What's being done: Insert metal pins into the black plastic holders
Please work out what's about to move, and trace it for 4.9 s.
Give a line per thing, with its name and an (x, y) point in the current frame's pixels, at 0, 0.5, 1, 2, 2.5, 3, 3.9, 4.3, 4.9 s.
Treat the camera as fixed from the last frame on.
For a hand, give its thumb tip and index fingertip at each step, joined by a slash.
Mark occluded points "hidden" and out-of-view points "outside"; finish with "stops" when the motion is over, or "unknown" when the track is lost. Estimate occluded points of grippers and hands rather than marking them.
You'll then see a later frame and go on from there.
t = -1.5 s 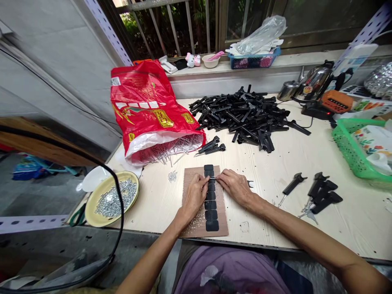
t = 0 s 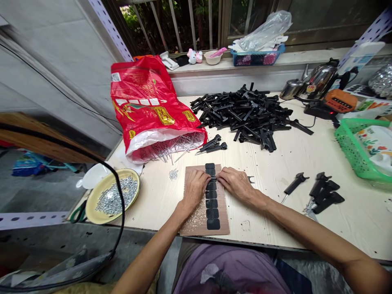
black plastic holder with metal pin: (234, 179) (238, 183) (237, 183) (240, 182) (237, 184) (236, 183) (231, 173) (230, 195) (230, 167)
left hand: (210, 179)/(211, 178) (208, 175)/(210, 175) (210, 172)/(211, 172) (213, 176)/(213, 176) (212, 177)/(212, 178) (212, 177)/(212, 178) (196, 172)/(201, 171) (193, 172)/(199, 171) (192, 172)/(198, 170)
right hand: (219, 178)/(219, 180) (225, 178)/(223, 177) (223, 178)/(221, 177) (224, 180)/(222, 179) (220, 179)/(222, 185) (219, 180)/(217, 181) (220, 177)/(218, 179) (217, 192)/(215, 197) (217, 169)/(215, 170)

